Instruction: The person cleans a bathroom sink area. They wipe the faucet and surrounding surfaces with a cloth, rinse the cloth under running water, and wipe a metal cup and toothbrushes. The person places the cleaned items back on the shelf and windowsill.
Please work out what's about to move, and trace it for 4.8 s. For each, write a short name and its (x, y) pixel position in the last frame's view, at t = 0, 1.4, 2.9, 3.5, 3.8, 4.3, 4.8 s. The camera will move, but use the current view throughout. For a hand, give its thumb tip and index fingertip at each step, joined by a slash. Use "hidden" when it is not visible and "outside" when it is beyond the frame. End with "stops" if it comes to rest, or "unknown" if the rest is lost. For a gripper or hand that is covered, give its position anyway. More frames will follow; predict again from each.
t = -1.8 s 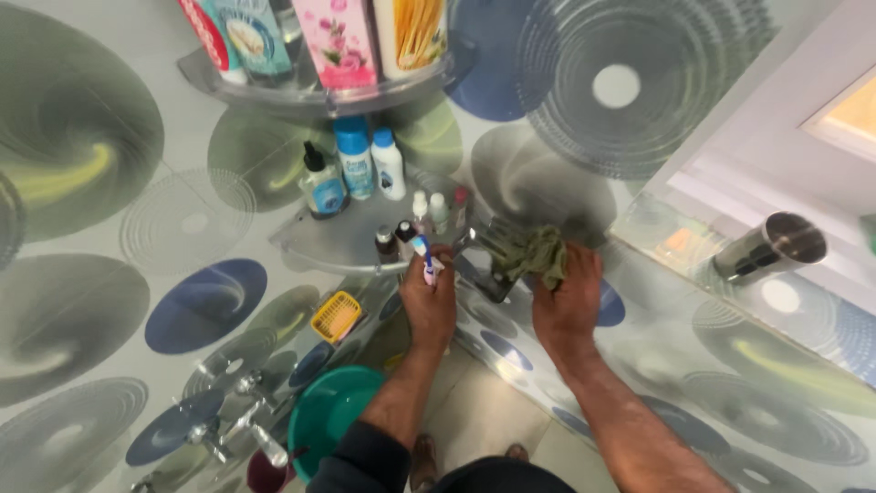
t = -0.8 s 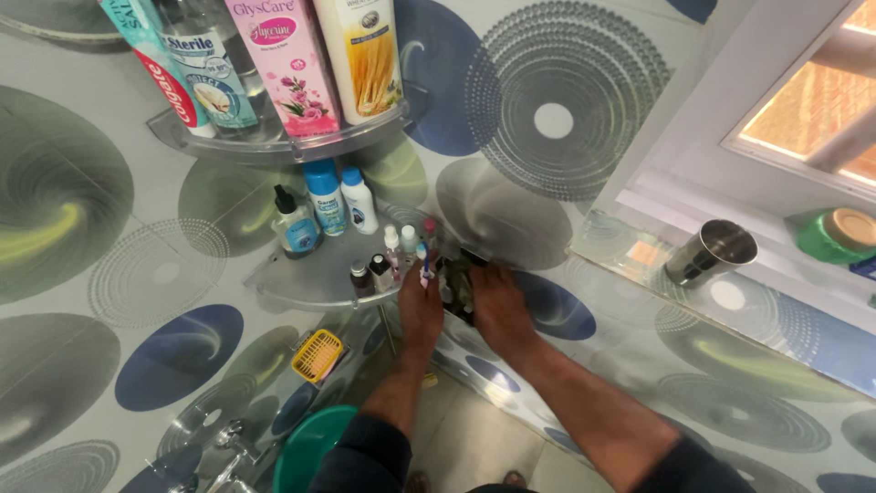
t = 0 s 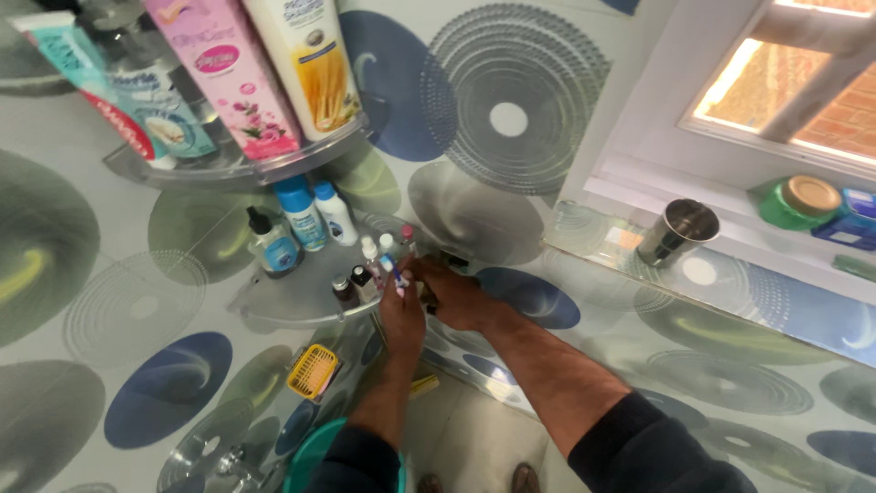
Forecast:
green cleaning cloth: (428, 290) (427, 293) (419, 303) (419, 298) (452, 278) (488, 378) (821, 336)
toothbrushes bunched with a white rag: (397, 277) (392, 276) (384, 283) (379, 294) (388, 325) (402, 339) (570, 341)
left hand: (408, 277)/(407, 256) (397, 270)/(404, 262) (391, 277)/(399, 268) (386, 287)/(388, 269) (391, 313)/(388, 293) (405, 319)/(421, 320) (596, 330)/(600, 354)
right hand: (428, 302)/(406, 270) (438, 307)/(421, 290) (427, 327)/(426, 309) (444, 325)/(426, 316) (458, 313)/(446, 286) (467, 333)/(467, 336) (787, 311)/(805, 299)

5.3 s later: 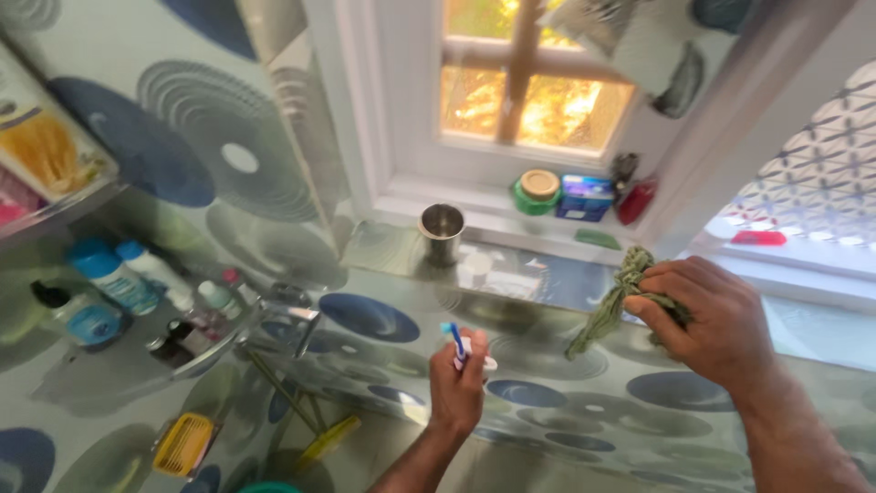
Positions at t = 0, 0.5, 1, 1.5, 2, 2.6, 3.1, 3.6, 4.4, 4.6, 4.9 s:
green cleaning cloth: (630, 299) (703, 290) (705, 307) (705, 307) (705, 307) (705, 307) (705, 307) (705, 307) (696, 297) (723, 286) (560, 378)
toothbrushes bunched with a white rag: (461, 349) (482, 348) (404, 369) (402, 362) (413, 354) (565, 335) (536, 219) (459, 251) (474, 255) stops
steel cup: (442, 233) (442, 233) (442, 233) (442, 233) (442, 233) (442, 233) (444, 233) (405, 291) (533, 336) (553, 332) (485, 376)
left hand: (480, 336)/(485, 356) (500, 335)/(506, 356) (422, 349)/(434, 375) (415, 346)/(424, 385) (428, 345)/(416, 330) (563, 402)/(492, 314) (474, 249)/(405, 204) (438, 298)/(411, 276) (559, 367)/(539, 304) (577, 365)/(560, 308) (505, 362)/(529, 331)
right hand: (632, 301)/(649, 288) (668, 316)/(719, 268) (446, 295)/(496, 215) (478, 342)/(497, 306) (432, 382)/(430, 335) (567, 324)/(543, 324) (534, 232)/(529, 212) (454, 263)/(448, 219) (653, 298)/(691, 266) (699, 282)/(715, 271) (536, 375)/(551, 341)

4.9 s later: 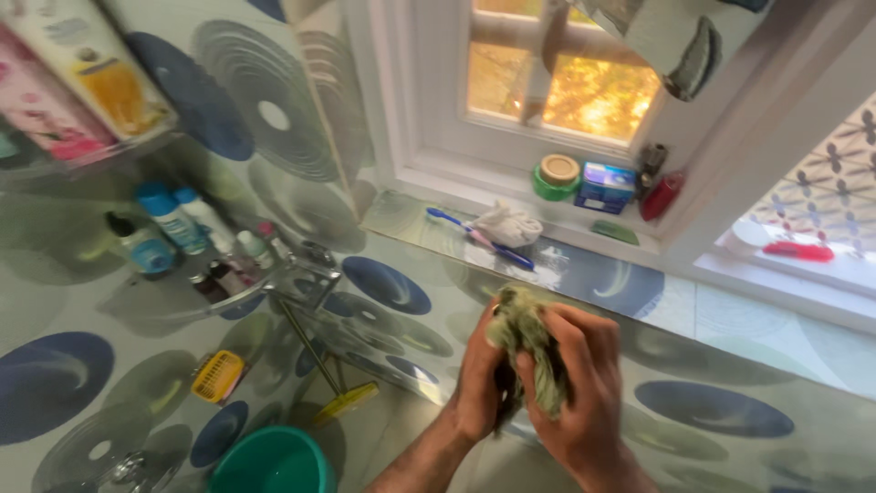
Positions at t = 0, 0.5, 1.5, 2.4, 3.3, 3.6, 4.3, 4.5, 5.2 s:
green cleaning cloth: (528, 342) (375, 457) outside (182, 379) (124, 355) (53, 358) (86, 340) (159, 320) (99, 389)
steel cup: (449, 378) outside hidden hidden (126, 392) (170, 387) (122, 381) (105, 379) (101, 377)
left hand: (500, 338)/(529, 312) (375, 410)/(368, 377) (191, 350)/(248, 329) (173, 322)/(226, 292) (201, 328)/(257, 306) (233, 326)/(272, 308) (184, 285)/(235, 279) (200, 322)/(222, 283) (212, 313)/(230, 308)
right hand: (526, 352)/(544, 320) (372, 419)/(397, 421) outside/(143, 444) (230, 294)/(241, 339) (183, 325)/(195, 308) (202, 336)/(197, 299) (184, 324)/(200, 295) (243, 285)/(239, 282) (204, 349)/(205, 319)

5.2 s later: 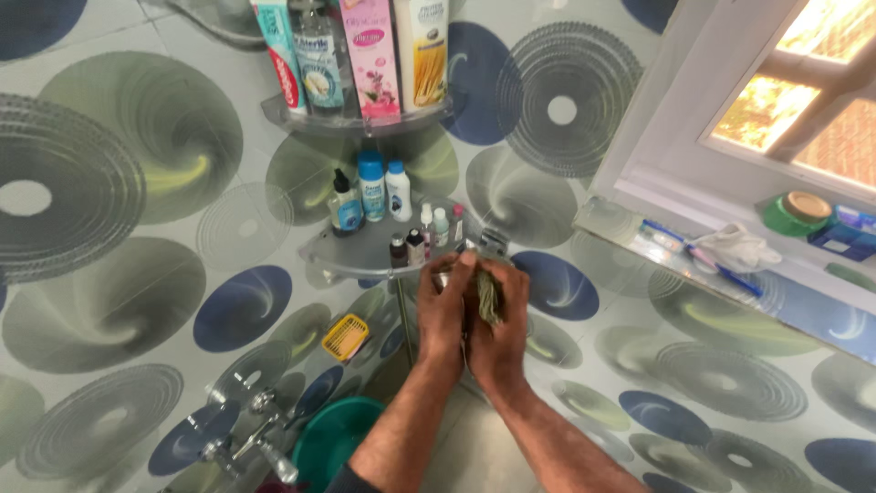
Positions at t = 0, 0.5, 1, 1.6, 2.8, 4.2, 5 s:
green cleaning cloth: (487, 294) (478, 273) (486, 297) (490, 296) (474, 332) (497, 392) (482, 351)
steel cup: (458, 288) (450, 278) (457, 295) (467, 318) (460, 308) (462, 330) (466, 294)
left hand: (466, 263)/(459, 264) (444, 280)/(437, 248) (454, 278)/(479, 279) (438, 300)/(466, 291) (470, 307)/(462, 272) (447, 327)/(456, 295) (448, 292)/(452, 277)
right hand: (474, 291)/(484, 265) (467, 281)/(476, 258) (477, 328)/(485, 294) (497, 311)/(493, 283) (467, 369)/(467, 351) (462, 350)/(459, 342) (467, 323)/(460, 309)

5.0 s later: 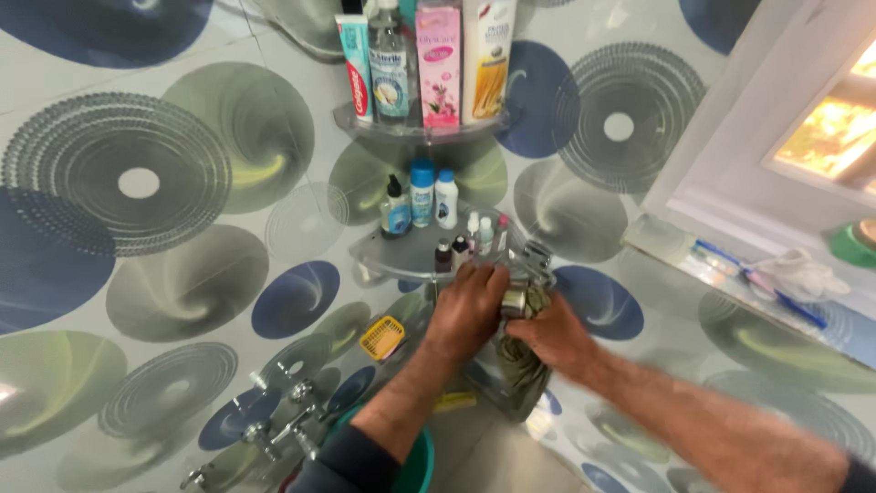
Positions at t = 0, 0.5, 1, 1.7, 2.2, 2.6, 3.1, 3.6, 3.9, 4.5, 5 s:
green cleaning cloth: (523, 359) (569, 311) (532, 289) (548, 271) (541, 284) (527, 290) (525, 271) (517, 374) (520, 389) (537, 323) (534, 321)
steel cup: (511, 301) (518, 300) (516, 301) (513, 304) (513, 317) (501, 310) (505, 319) (506, 304) (509, 311) (509, 294) (482, 301)
left hand: (493, 298)/(498, 284) (528, 338)/(543, 291) (473, 280)/(517, 282) (513, 298)/(509, 280) (506, 293)/(514, 281) (489, 292)/(501, 288) (518, 295)/(506, 280) (514, 290)/(495, 248) (483, 282)/(508, 261) (516, 291)/(485, 250) (508, 296)/(488, 275)
right hand: (510, 330)/(504, 315) (530, 315)/(534, 307) (507, 301)/(519, 283) (539, 280)/(538, 272) (530, 277)/(531, 260) (517, 280)/(530, 268) (522, 270)/(521, 256) (531, 286)/(514, 287) (524, 294)/(496, 306) (544, 297)/(529, 286) (515, 317)/(520, 332)

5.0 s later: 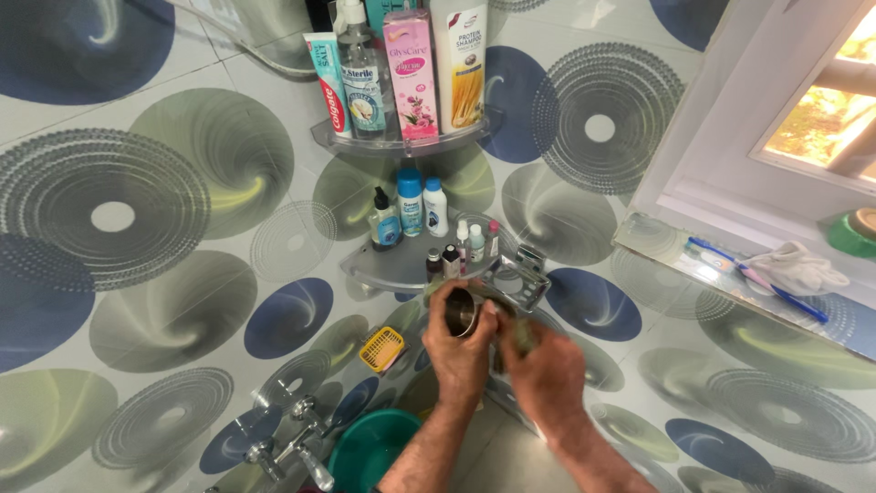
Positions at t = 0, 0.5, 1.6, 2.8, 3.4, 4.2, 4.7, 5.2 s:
green cleaning cloth: (517, 329) (523, 294) (504, 324) (558, 325) (521, 299) hidden hidden hidden
steel cup: (463, 312) (489, 317) hidden (472, 285) (482, 292) (482, 286) (480, 279) (486, 274)
left hand: (489, 305)/(467, 285) (505, 316)/(477, 277) (468, 300)/(490, 302) (493, 290)/(466, 255) (503, 297)/(465, 264) (502, 290)/(459, 256) (500, 282)/(458, 252) (503, 277)/(466, 248)
right hand: (497, 326)/(505, 340) (499, 273)/(486, 264) (498, 313)/(504, 304) (562, 305)/(576, 310) (535, 300)/(523, 287) (491, 288)/(481, 268) (496, 285)/(499, 268) (501, 297)/(497, 287)

